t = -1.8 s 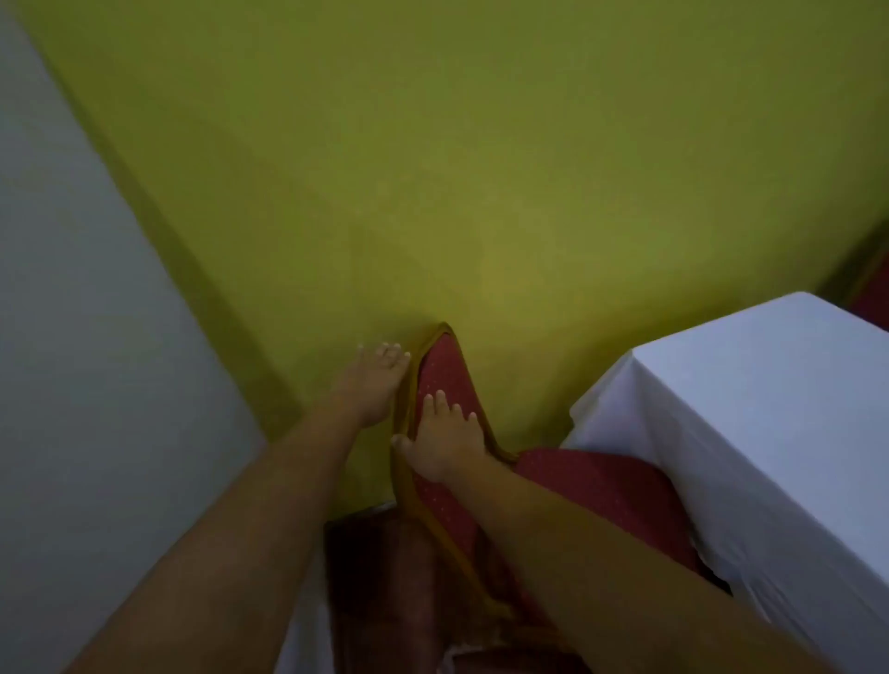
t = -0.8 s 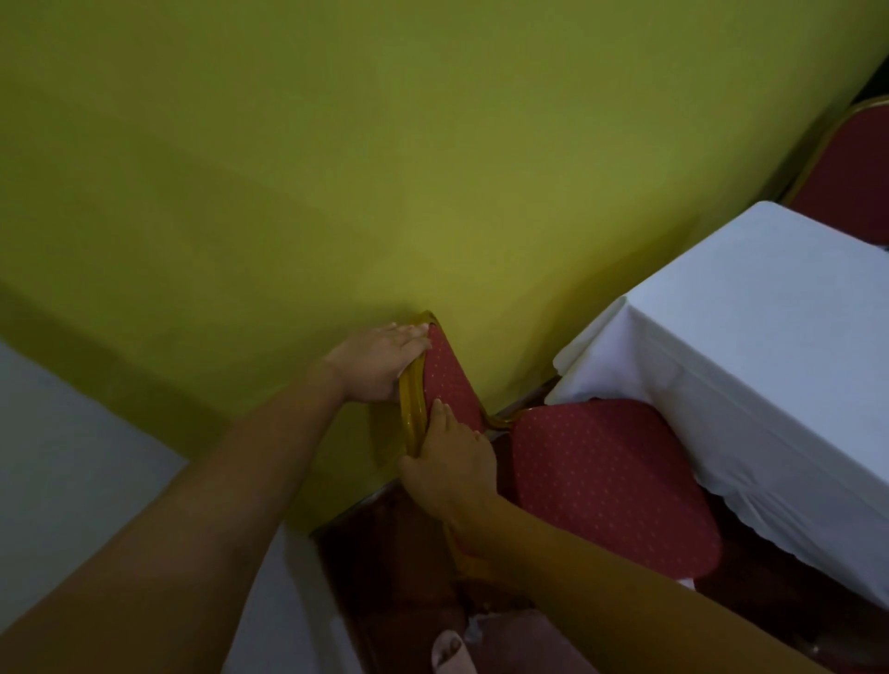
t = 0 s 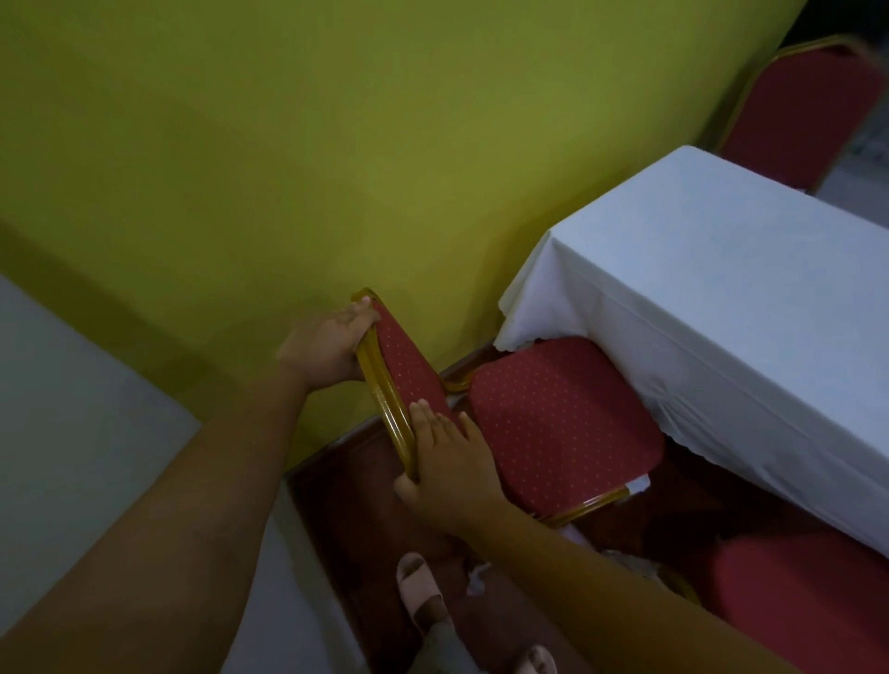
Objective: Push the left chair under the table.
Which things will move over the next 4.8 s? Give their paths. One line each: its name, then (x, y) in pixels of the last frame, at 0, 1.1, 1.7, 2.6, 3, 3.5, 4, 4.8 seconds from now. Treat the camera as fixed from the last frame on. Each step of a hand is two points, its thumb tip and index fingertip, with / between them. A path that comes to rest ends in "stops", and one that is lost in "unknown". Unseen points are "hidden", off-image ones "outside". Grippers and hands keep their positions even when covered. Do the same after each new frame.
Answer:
red padded chair with gold frame: (493, 424) (565, 462) (582, 439) (584, 396) (583, 396) (584, 389) (589, 389) (585, 400)
left hand: (374, 377)/(374, 319) (489, 482)/(475, 400) (533, 449)/(511, 358) (585, 386)/(577, 308) (593, 375)/(568, 318) (607, 362)/(585, 302) (607, 360)/(582, 300) (628, 454)/(618, 392)
right hand: (398, 473)/(416, 401) (534, 536)/(555, 477) (554, 490)/(581, 435) (608, 419)/(634, 374) (611, 391)/(642, 364) (626, 371)/(656, 352) (629, 369)/(665, 351) (733, 522)/(768, 486)

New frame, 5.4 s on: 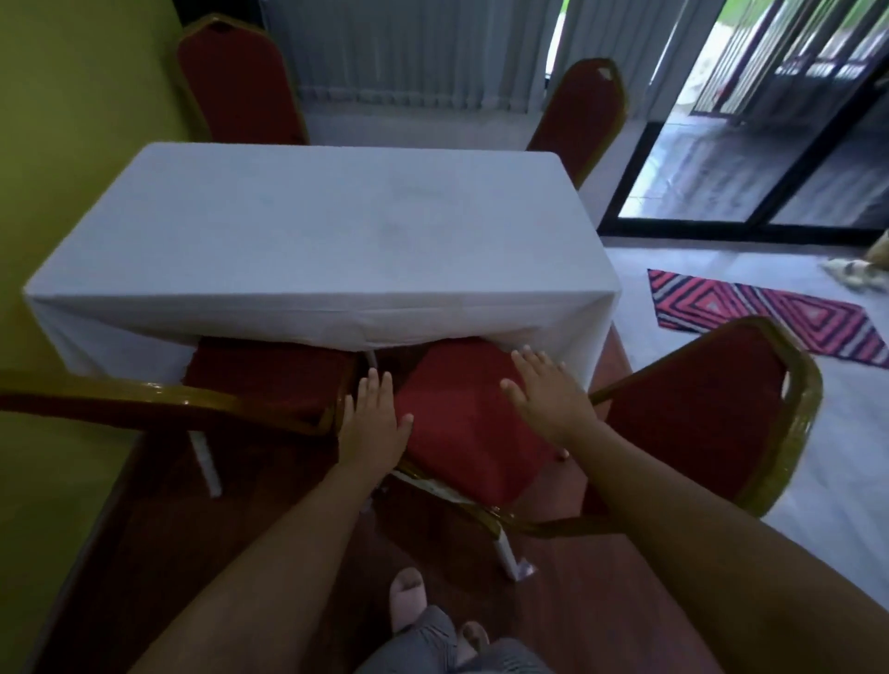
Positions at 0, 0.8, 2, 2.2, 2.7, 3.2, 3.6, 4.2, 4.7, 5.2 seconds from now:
red padded chair with gold frame: (583, 459) (583, 459) (537, 428) (520, 422) (515, 424) (469, 423) (456, 423) (433, 400) (430, 393) (422, 389)
left hand: (409, 408)/(381, 367) (807, 405)/(737, 364) (690, 480)/(634, 423) (642, 481)/(586, 426) (620, 447)/(584, 423) (502, 425)/(465, 409) (484, 409)/(467, 383) (420, 362)/(408, 338) (419, 350)/(405, 328) (421, 361)/(393, 340)
right hand: (505, 378)/(516, 350) (822, 355)/(794, 334) (782, 412)/(740, 409) (753, 422)/(690, 413) (705, 409)/(665, 389) (621, 428)/(573, 404) (579, 409)/(548, 391) (507, 367)/(489, 353) (502, 356)/(492, 349) (519, 366)/(505, 335)

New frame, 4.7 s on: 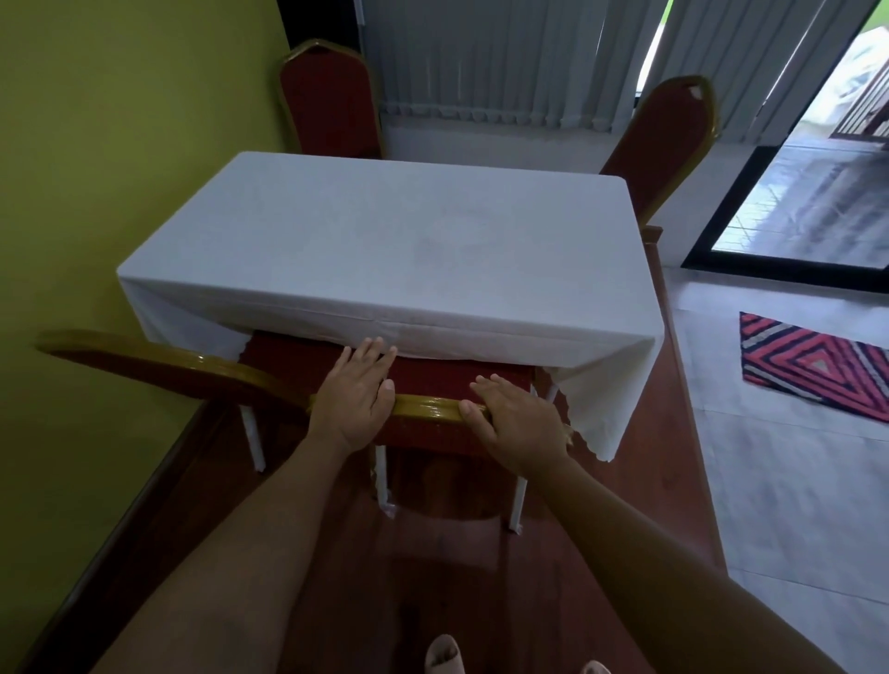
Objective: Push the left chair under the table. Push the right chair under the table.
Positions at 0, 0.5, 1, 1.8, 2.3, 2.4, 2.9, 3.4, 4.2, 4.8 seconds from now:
red padded chair with gold frame: (442, 413) (434, 408) (461, 407) stops
left hand: (387, 375)/(387, 350) (383, 387)/(367, 361) (538, 402)/(499, 360) (713, 296)/(688, 281) (747, 222)/(727, 213) (750, 219)/(734, 206) (799, 141)/(778, 135) (761, 99)/(743, 95) (648, 64)/(630, 64) (588, 82)/(572, 86)
right hand: (463, 396)/(472, 384) (481, 409)/(484, 372) (591, 434)/(580, 389) (781, 311)/(777, 291) (807, 228)/(806, 219) (811, 223)/(811, 214) (842, 152)/(840, 147) (795, 111)/(790, 107) (669, 63)/(658, 63) (599, 71)/(583, 71)

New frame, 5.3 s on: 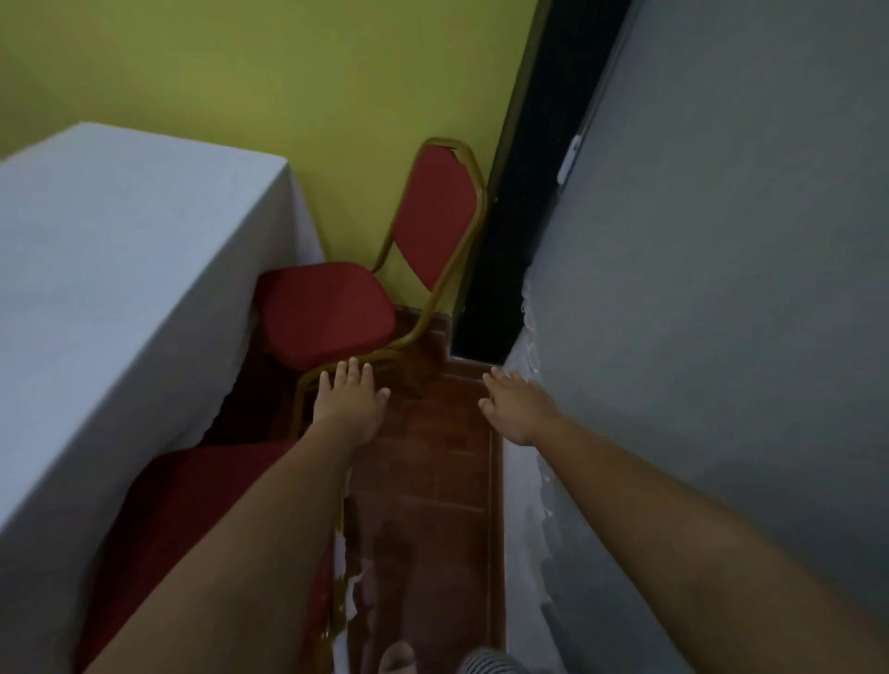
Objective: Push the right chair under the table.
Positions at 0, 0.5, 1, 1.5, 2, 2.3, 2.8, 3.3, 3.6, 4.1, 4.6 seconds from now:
red padded chair with gold frame: (368, 285) (368, 285) (368, 285) (368, 285) (394, 254) (394, 257) (382, 270) (346, 287) (339, 288) (340, 286) (316, 281)
left hand: (383, 386)/(364, 360) (386, 287)/(366, 270) (420, 222)/(402, 212) (454, 195)/(438, 185) (492, 190)/(460, 168) (488, 195)/(462, 167) (475, 216)/(449, 189) (425, 258)/(388, 233) (413, 244)/(378, 225) (406, 204)/(369, 214) (371, 194)/(336, 204)
right hand: (481, 397)/(487, 370) (475, 282)/(477, 267) (485, 193)/(483, 176) (481, 152)/(468, 125) (473, 157)/(451, 133) (469, 161)/(452, 133) (457, 179)/(446, 153) (439, 208)/(420, 177) (419, 189)/(401, 180) (407, 176)/(387, 180) (373, 168)/(355, 175)

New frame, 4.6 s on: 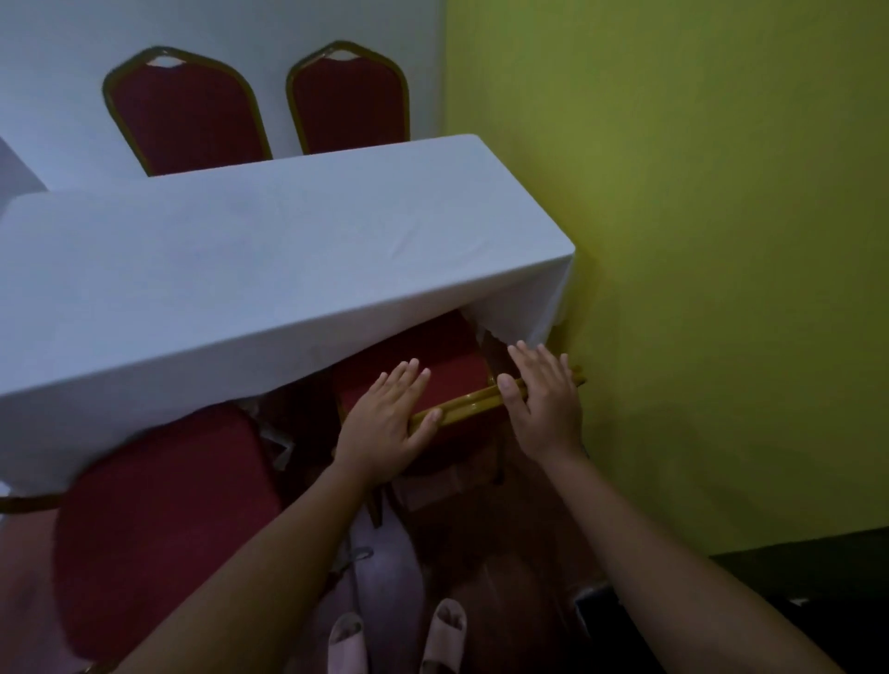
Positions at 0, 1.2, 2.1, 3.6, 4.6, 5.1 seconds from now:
red padded chair with gold frame: (160, 521) (160, 521) (160, 521) outside outside outside
left hand: (440, 406)/(424, 368) (417, 415)/(392, 371) outside outside outside outside
right hand: (505, 368)/(511, 348) (486, 391)/(518, 354) (45, 493)/(86, 444) outside outside outside

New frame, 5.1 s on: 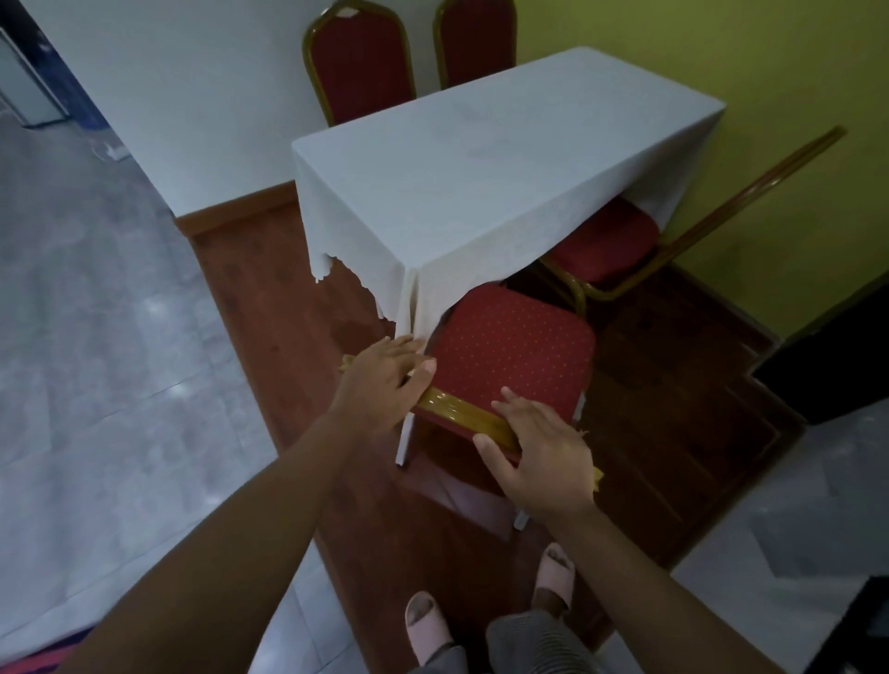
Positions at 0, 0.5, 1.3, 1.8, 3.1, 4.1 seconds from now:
red padded chair with gold frame: (486, 389) (517, 379) (564, 350) (606, 307) (619, 236) (619, 253)
left hand: (432, 356)/(435, 366) (516, 387)/(518, 383) (566, 361)/(550, 357) (633, 321)/(605, 314) (650, 236)/(633, 245) (646, 269)/(627, 251)
right hand: (478, 434)/(493, 408) (598, 421)/(608, 394) (669, 352)/(653, 351) (722, 288)/(694, 294) (710, 196)/(684, 209) (708, 223)/(720, 199)

